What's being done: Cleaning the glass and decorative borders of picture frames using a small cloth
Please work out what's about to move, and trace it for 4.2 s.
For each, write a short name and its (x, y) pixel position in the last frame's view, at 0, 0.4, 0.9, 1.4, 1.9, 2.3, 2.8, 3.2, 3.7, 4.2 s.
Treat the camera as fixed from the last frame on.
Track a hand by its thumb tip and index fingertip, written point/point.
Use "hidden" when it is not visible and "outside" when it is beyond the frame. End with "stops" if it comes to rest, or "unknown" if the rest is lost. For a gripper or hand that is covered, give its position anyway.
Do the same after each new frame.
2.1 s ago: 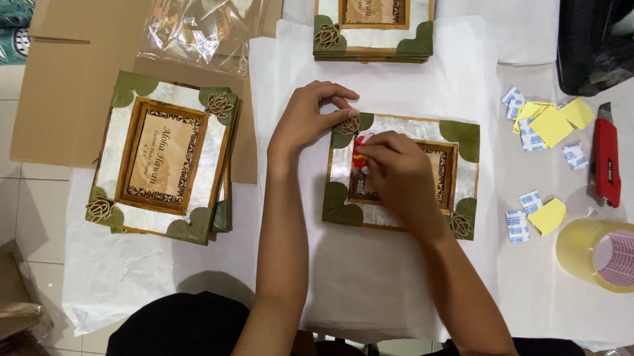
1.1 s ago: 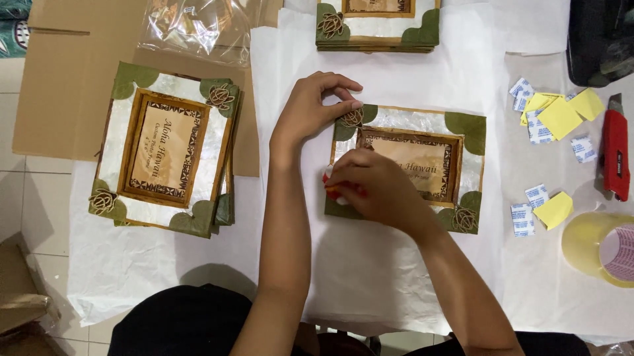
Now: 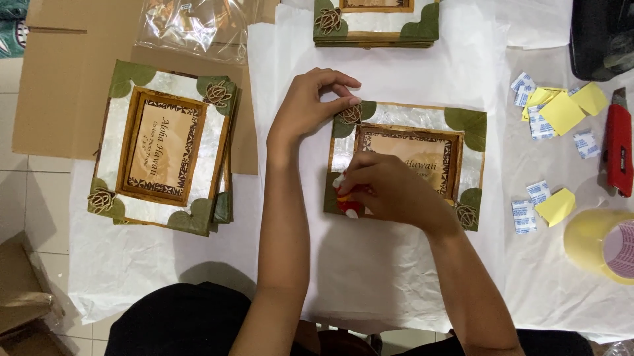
small red, white and multicolored cloth: (348, 200) (334, 207) (354, 211) (367, 206) (362, 208) (383, 208) (358, 204) (378, 207) (352, 204) (384, 210)
right hand: (348, 197)/(344, 198) (335, 211)/(332, 209) (357, 211)/(351, 210) (370, 205)/(362, 208) (365, 205)/(359, 207) (390, 205)/(375, 211) (364, 200)/(354, 200) (381, 202)/(374, 203) (354, 203)/(349, 202) (386, 206)/(380, 208)

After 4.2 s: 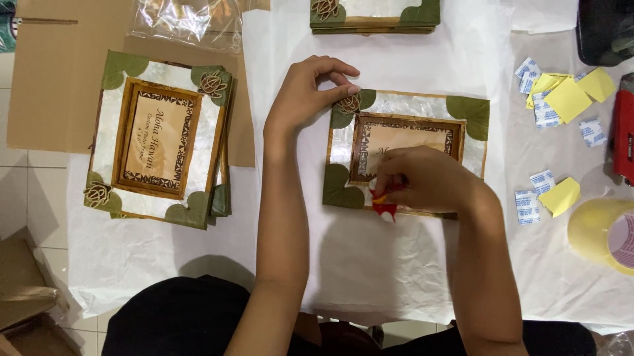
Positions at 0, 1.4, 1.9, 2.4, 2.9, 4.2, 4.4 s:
small red, white and multicolored cloth: (384, 201) (411, 203) (427, 199) (426, 199) (432, 204) (427, 201) (423, 201)
right hand: (386, 197)/(381, 199) (425, 200)/(413, 201) (423, 200)/(426, 195) (426, 201)/(426, 195) (430, 206)/(427, 202) (429, 202)/(428, 197) (428, 201)/(426, 196)

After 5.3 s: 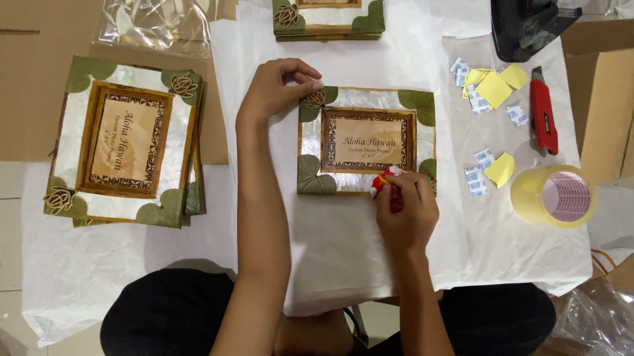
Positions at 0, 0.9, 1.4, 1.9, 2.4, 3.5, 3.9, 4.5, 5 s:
small red, white and multicolored cloth: (387, 184) (378, 180) (383, 167) (336, 179) (385, 145) (385, 126) (359, 130) (334, 139) (381, 129)
white picture frame with green corners: (368, 140) (364, 149) stops
left hand: (321, 85)/(318, 80) (325, 99)/(314, 103) (326, 108)/(315, 102) stops
right hand: (391, 183)/(388, 178) (370, 197)/(379, 172) (386, 167)/(383, 161) (340, 178)/(336, 171) (398, 145)/(387, 136) (394, 140)/(385, 131) (361, 145)/(358, 130) (344, 152)/(334, 136) (390, 137)/(384, 128)

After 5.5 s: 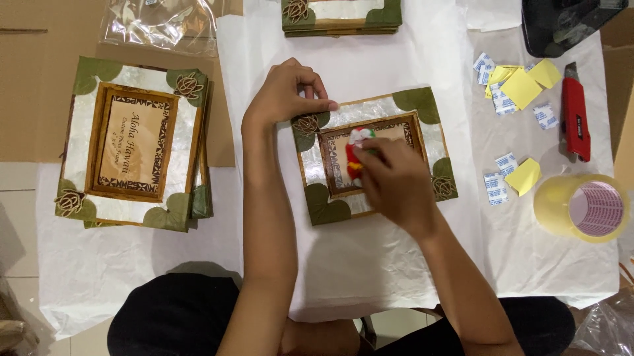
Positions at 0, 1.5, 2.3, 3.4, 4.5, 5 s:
small red, white and multicolored cloth: (357, 151) (370, 145) (353, 143) (410, 91) (395, 100) (337, 115)
left hand: (340, 109)/(325, 105) (341, 112)/(327, 107) (336, 108)/(328, 102) (335, 109)/(324, 103) (340, 96)/(328, 103) (338, 96)/(329, 101)
right hand: (367, 162)/(357, 149) (380, 144)/(385, 128) (359, 152)/(352, 143) (389, 115)/(406, 90) (375, 124)/(390, 97) (327, 150)/(328, 118)

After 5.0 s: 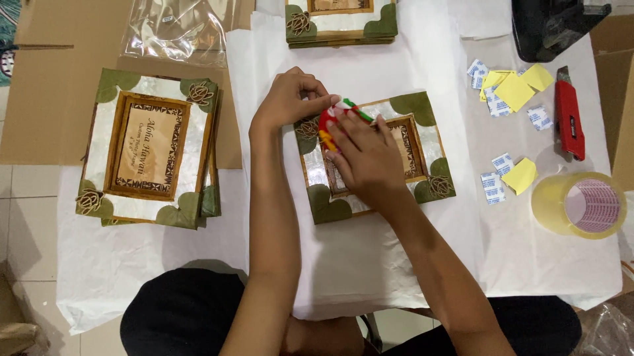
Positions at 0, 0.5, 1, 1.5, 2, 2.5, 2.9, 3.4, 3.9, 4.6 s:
small red, white and multicolored cloth: (338, 119) (402, 104) (366, 109) (367, 107) (358, 108) (383, 107) (341, 118) (386, 111) (397, 111) (381, 106)
left hand: (338, 101)/(330, 106) (339, 105)/(330, 106) (337, 105)/(330, 107) (338, 105)/(330, 107) (338, 104)/(329, 106) (338, 106)/(329, 107) (337, 103)/(329, 105) (336, 104)/(327, 105) (337, 105)/(329, 104) (336, 118)/(333, 107)
right hand: (329, 152)/(329, 122) (373, 124)/(394, 102) (337, 143)/(351, 111) (338, 142)/(354, 110) (337, 143)/(347, 112) (357, 132)/(373, 110) (327, 152)/(333, 123) (363, 126)/(376, 115) (370, 124)/(386, 115) (365, 133)/(373, 108)

